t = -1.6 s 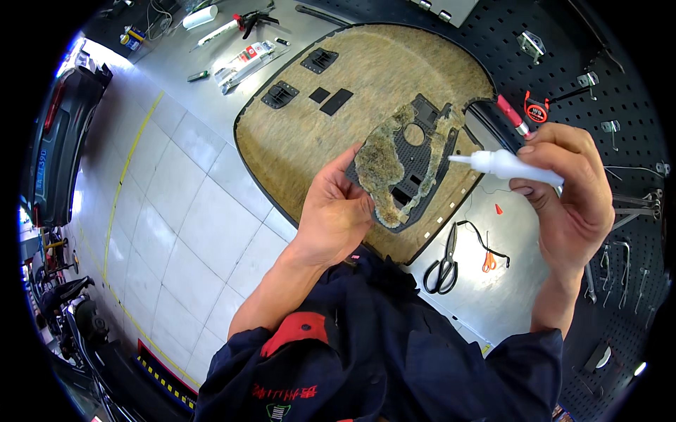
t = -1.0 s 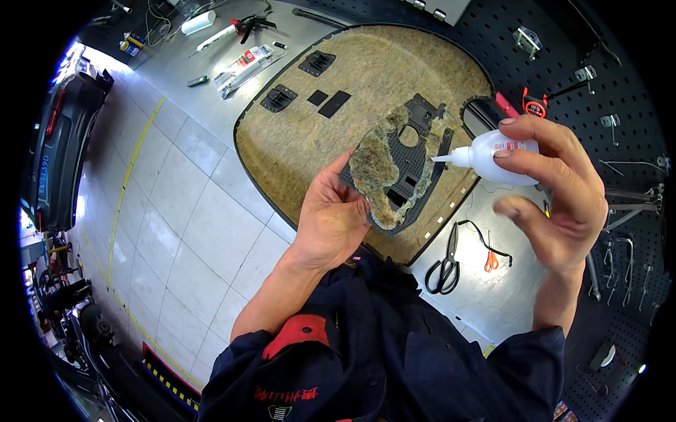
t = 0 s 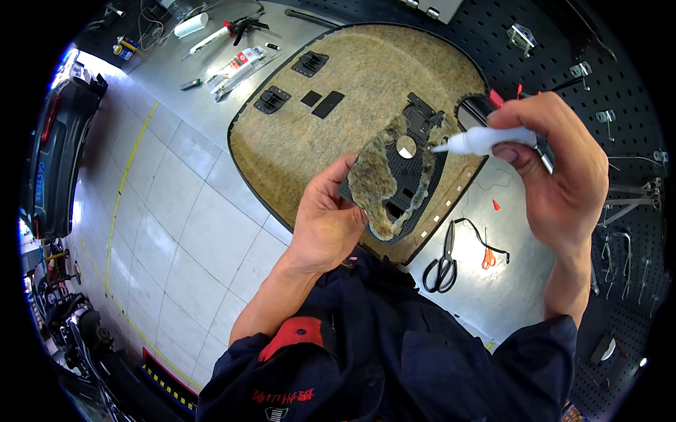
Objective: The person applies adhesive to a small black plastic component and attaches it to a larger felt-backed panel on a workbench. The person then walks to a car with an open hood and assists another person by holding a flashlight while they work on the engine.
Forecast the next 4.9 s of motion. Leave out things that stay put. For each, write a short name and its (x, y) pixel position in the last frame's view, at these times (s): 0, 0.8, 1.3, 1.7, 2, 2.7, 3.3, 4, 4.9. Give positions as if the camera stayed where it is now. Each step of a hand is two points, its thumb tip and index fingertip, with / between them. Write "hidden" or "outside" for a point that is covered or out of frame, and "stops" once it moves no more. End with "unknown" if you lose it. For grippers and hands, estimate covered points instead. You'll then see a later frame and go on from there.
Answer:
white glue bottle: (490, 140) (513, 118) (510, 124) (515, 121) (517, 119) (458, 209) (437, 217) (464, 133) (489, 210)
black plastic bracket with felt residue: (396, 171) (391, 172) (388, 173) (388, 174) (390, 172) (395, 166) (396, 161) (411, 174) (317, 161)
left hand: (376, 216)/(381, 156) (340, 211)/(367, 152) (341, 216)/(366, 151) (351, 227)/(370, 155) (359, 229)/(373, 154) (366, 212)/(372, 146) (371, 210)/(373, 142) (389, 221)/(393, 157) (310, 195)/(305, 155)
right hand: (503, 145)/(497, 115) (523, 129)/(521, 95) (523, 134)/(520, 101) (530, 130)/(525, 98) (529, 133)/(523, 102) (468, 208)/(471, 186) (458, 214)/(451, 196) (473, 141)/(478, 109) (485, 213)/(489, 212)

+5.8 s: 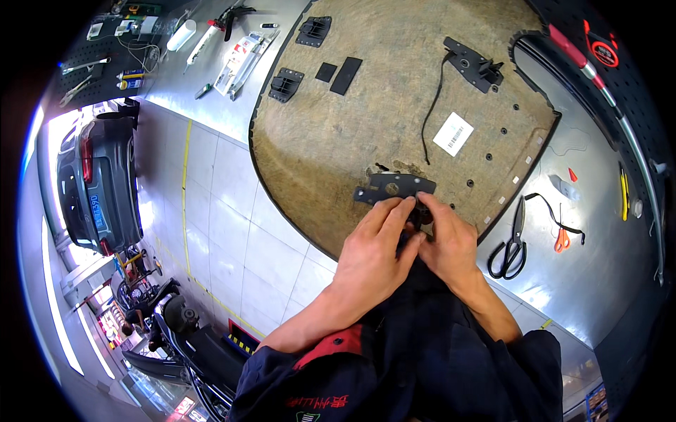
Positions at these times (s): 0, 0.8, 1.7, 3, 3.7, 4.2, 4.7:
left hand: (409, 231)/(406, 199) (362, 178)/(346, 174) (369, 180)/(351, 177) (377, 176)/(350, 178) (385, 170)/(357, 170) (354, 176)/(337, 170) (369, 178)/(350, 170)
right hand: (413, 224)/(424, 192) (411, 211)/(429, 190) (407, 215)/(425, 194) (409, 217)/(423, 195) (406, 214)/(423, 193) stops

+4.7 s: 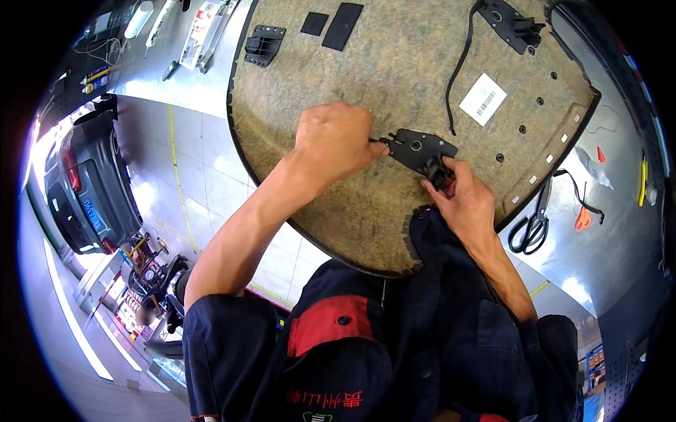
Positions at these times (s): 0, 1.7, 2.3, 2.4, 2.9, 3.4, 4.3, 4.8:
black plastic bracket with felt residue: (420, 153) (435, 153) (433, 156) (433, 157) (418, 161) (435, 155) stops
large felt-backed panel: (399, 89) (411, 69) (410, 65) (409, 66) (405, 67) (410, 64) (410, 63) (415, 68)
left hand: (379, 149)/(355, 141) (417, 163)/(440, 146) (413, 163)/(438, 150) (413, 162)/(439, 150) (397, 166)/(426, 154) (414, 160)/(442, 148) stops
right hand: (427, 184)/(445, 159) (493, 196)/(492, 196) (491, 196)/(491, 198) (491, 195)/(490, 197) (489, 195)/(489, 195) (489, 195)/(490, 195) (489, 195)/(489, 196) (488, 201)/(506, 202)

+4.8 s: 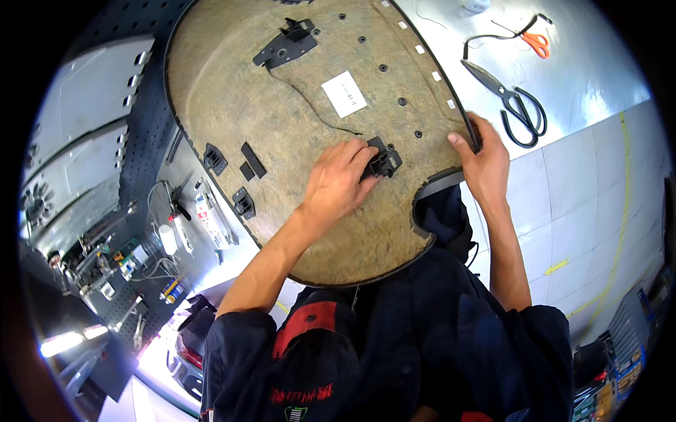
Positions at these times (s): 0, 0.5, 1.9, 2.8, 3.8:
black plastic bracket with felt residue: (379, 159) (367, 165) (372, 162) stops
left hand: (372, 178)/(376, 151) (331, 185)/(321, 184) (357, 180)/(340, 184) (360, 178)/(344, 181) (356, 176)/(340, 174)
right hand: (456, 136)/(471, 117) (397, 184)/(384, 143) (398, 170)/(400, 157) (396, 170)/(392, 146) (426, 156)/(412, 120)

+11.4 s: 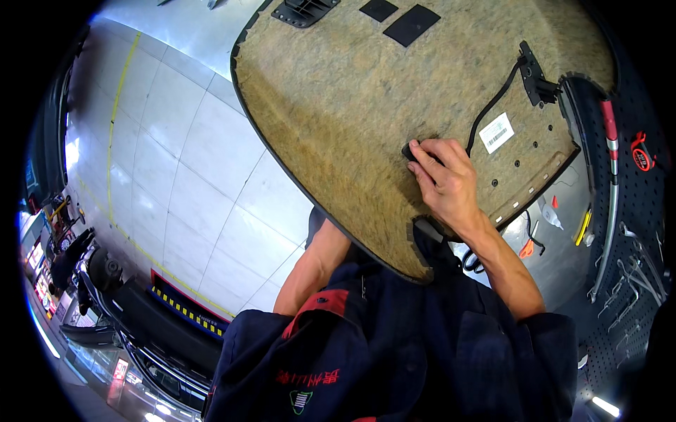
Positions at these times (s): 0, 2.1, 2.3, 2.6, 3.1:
black plastic bracket with felt residue: (420, 156) (410, 154) (411, 153) (407, 151) (394, 129)
right hand: (415, 166)/(412, 145) (430, 188)/(448, 166) (431, 191)/(447, 166) (428, 191)/(445, 167) (482, 228)/(491, 220)

